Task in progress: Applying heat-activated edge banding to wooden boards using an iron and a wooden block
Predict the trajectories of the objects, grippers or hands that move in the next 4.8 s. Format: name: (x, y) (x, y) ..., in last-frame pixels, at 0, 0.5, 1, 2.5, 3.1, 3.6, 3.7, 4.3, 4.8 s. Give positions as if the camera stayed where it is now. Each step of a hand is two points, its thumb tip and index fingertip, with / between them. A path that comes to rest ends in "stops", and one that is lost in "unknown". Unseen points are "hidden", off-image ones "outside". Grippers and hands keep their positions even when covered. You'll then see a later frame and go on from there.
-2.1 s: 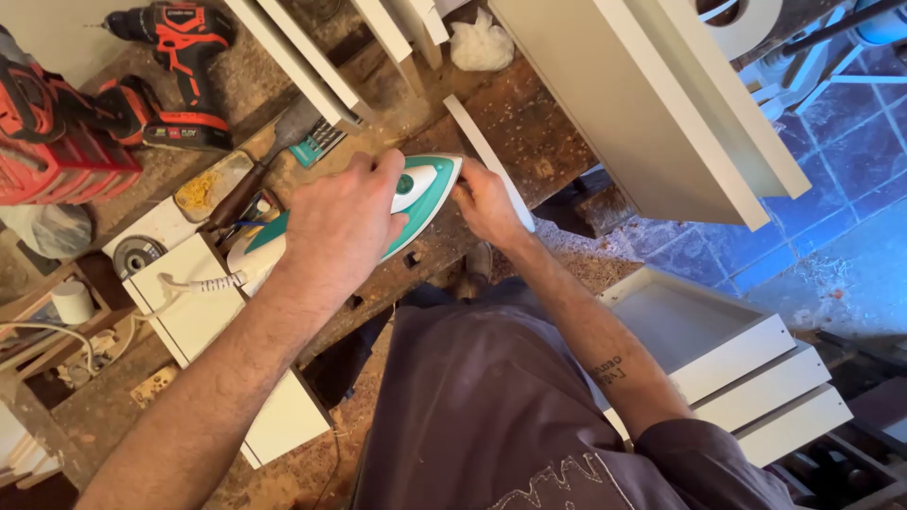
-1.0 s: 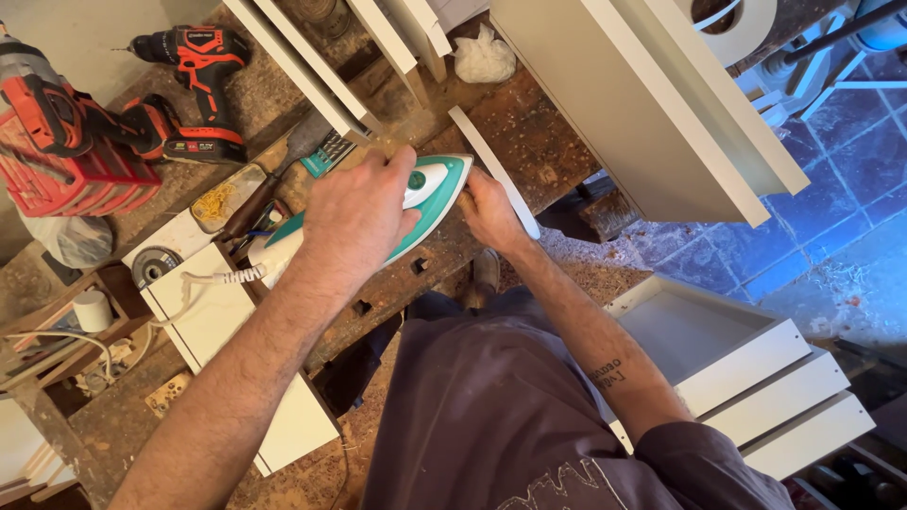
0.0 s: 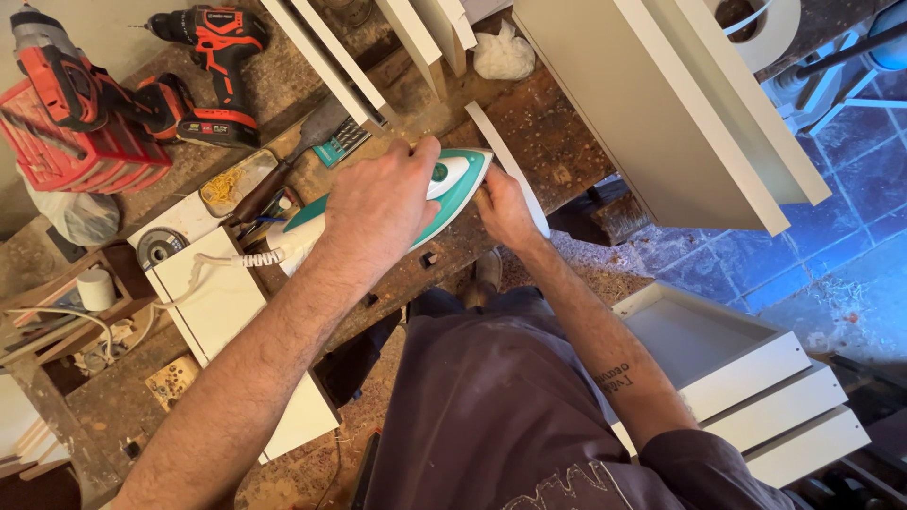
left hand: (430, 211)/(423, 165) (429, 208)/(422, 164) (430, 210)/(424, 163) (430, 210)/(422, 165) (432, 210)/(425, 164) (425, 210)/(420, 167) (427, 215)/(422, 168) (418, 206)/(421, 157) (411, 210)/(419, 158)

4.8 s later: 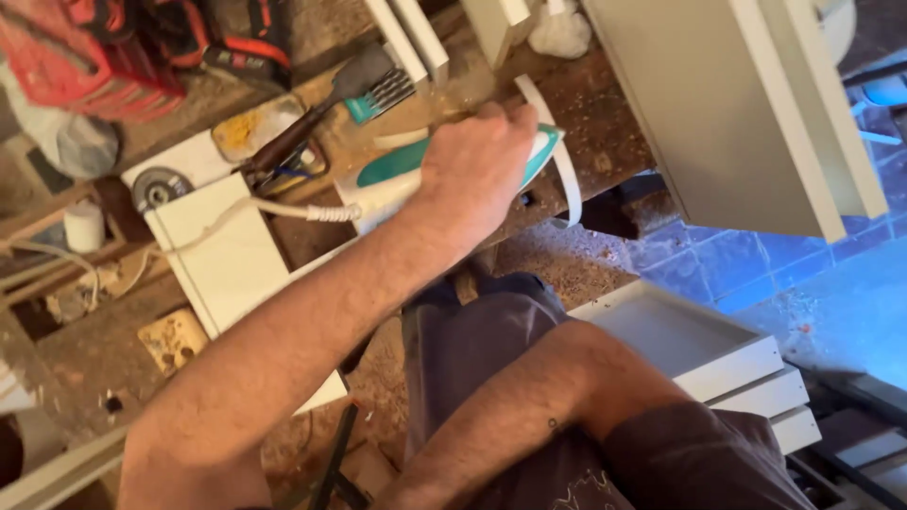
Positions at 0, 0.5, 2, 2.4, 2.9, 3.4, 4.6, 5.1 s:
teal and white clothes iron: (449, 173) (436, 174) (369, 215) (347, 226) (312, 244) (269, 264) (199, 302) (181, 312)
white board with white edge banding: (326, 261) (326, 261) (482, 169) (474, 172) (453, 186) (428, 197) (391, 224) (382, 229)
left hand: (499, 171)/(518, 118) (487, 160)/(496, 150) (420, 228)/(415, 177) (400, 236)/(394, 186) (365, 251)/(358, 202) (326, 267)/(316, 221) (256, 299)/(241, 262) (239, 312)/(222, 274)

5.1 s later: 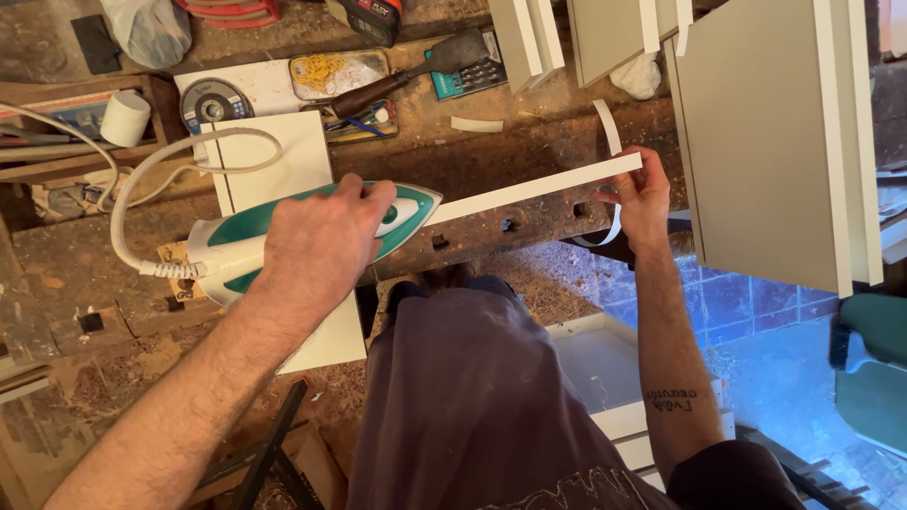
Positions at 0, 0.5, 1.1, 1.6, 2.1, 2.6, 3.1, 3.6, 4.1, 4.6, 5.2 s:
teal and white clothes iron: (315, 237) (305, 241) (290, 243) (279, 248) (278, 250) (279, 252) (284, 250) (285, 251) (328, 240) (476, 204) (582, 179)
white board with white edge banding: (456, 210) (456, 212) (457, 211) (460, 211) (461, 211) (460, 211) (463, 210) (463, 210) (472, 208) (580, 180) (451, 221)
left hand: (364, 251)/(367, 209) (357, 254)/(357, 211) (347, 256)/(344, 211) (336, 258)/(332, 217) (336, 260)/(331, 220) (337, 260)/(330, 220) (343, 259)/(339, 220) (343, 257)/(340, 222) (390, 252)/(391, 210) (543, 202)/(553, 185) (664, 166)/(678, 160)

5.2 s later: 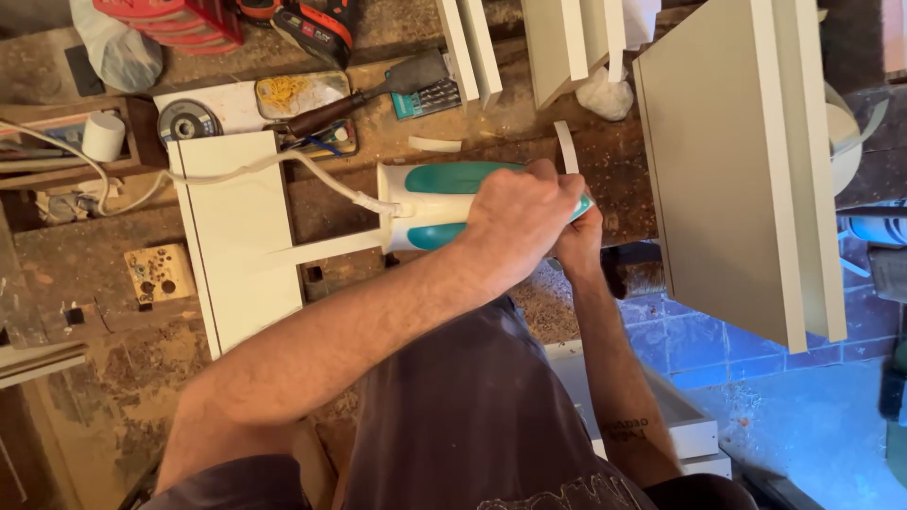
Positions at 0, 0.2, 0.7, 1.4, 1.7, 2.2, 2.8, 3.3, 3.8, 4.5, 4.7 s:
teal and white clothes iron: (482, 207) (438, 214) (235, 260) (80, 291) outside outside (4, 299) stops
small wooden block with drilled holes: (159, 273) (159, 273) (159, 273) (159, 273) (159, 273) (159, 273) (159, 273) (159, 273) (184, 283) (254, 262) (349, 243)
white board with white edge banding: (361, 242) (326, 247) (412, 222) (429, 216) (438, 211) (442, 210) (446, 211) (441, 217) (415, 220) (442, 214) (464, 205)
left hand: (542, 200)/(555, 195) (490, 206)/(506, 202) (265, 276)/(263, 236) (43, 309)/(7, 280) outside outside outside (148, 307)/(97, 242) (154, 342)/(103, 249) (257, 297)/(246, 206) (354, 273)/(356, 183)
right hand: (548, 190)/(552, 175) (550, 196)/(554, 181) (548, 194)/(552, 183) (538, 198)/(542, 194) (532, 195)/(534, 185) (524, 194)/(522, 184) (529, 194)/(528, 185) (529, 196)/(530, 188) (515, 194)/(520, 189) (550, 183)/(553, 177) (560, 182)/(559, 177)

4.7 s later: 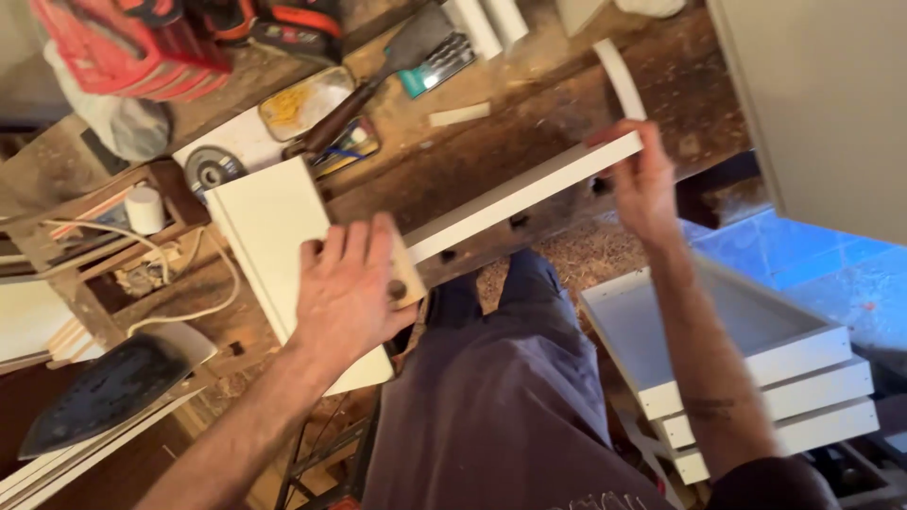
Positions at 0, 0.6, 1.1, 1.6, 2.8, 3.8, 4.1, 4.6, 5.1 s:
small wooden block with drilled holes: (398, 269) (633, 147) (625, 165) (342, 297) (650, 170) (317, 318) (490, 237) (357, 301) (304, 310)
white board with white edge banding: (510, 200) (456, 231) (468, 221) (503, 200) (478, 218) (445, 237) (495, 208) (450, 231) (432, 244)
left hand: (413, 313)/(389, 220) (670, 184)/(689, 65) (642, 194)/(668, 70) (374, 323)/(324, 248) (638, 204)/(671, 96) (319, 369)/(260, 285) (456, 290)/(440, 200) (337, 361)/(311, 312) (310, 338)/(252, 290)
right hand: (618, 146)/(616, 139) (631, 161)/(628, 147) (631, 147)/(631, 129) (624, 135)/(613, 129) (614, 163)/(628, 133) (596, 161)/(602, 149) (598, 154)/(598, 142) (596, 157)/(595, 146) (590, 197)/(613, 136)

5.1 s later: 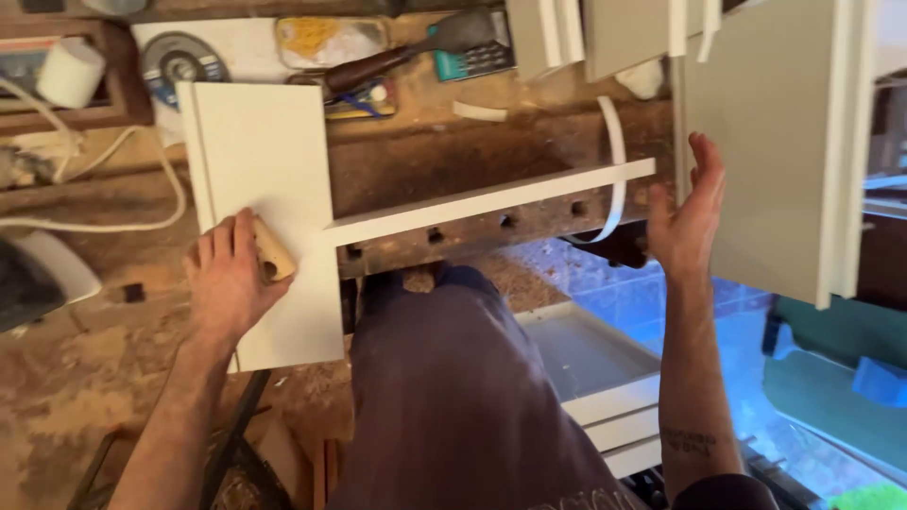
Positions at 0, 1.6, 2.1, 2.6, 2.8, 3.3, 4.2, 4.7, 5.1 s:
small wooden block with drilled holes: (265, 252) hidden (244, 234) (244, 234) (244, 234) (248, 220) (196, 221) (189, 227) (189, 227)
white board with white edge banding: (489, 201) (719, 143) (717, 149) (727, 136) (719, 153) stops
white grooved board with bare edge: (276, 213) (276, 213) (276, 213) (276, 213) (276, 213) (276, 213) (322, 124) (409, 200) (437, 189)
right hand: (659, 188)/(701, 142) (730, 202)/(754, 199) (738, 169)/(758, 171) (728, 165)/(772, 146) (742, 159)/(779, 170) (338, 283)/(355, 278) (427, 230)/(456, 225) (525, 210)/(537, 193) (587, 177)/(596, 144)

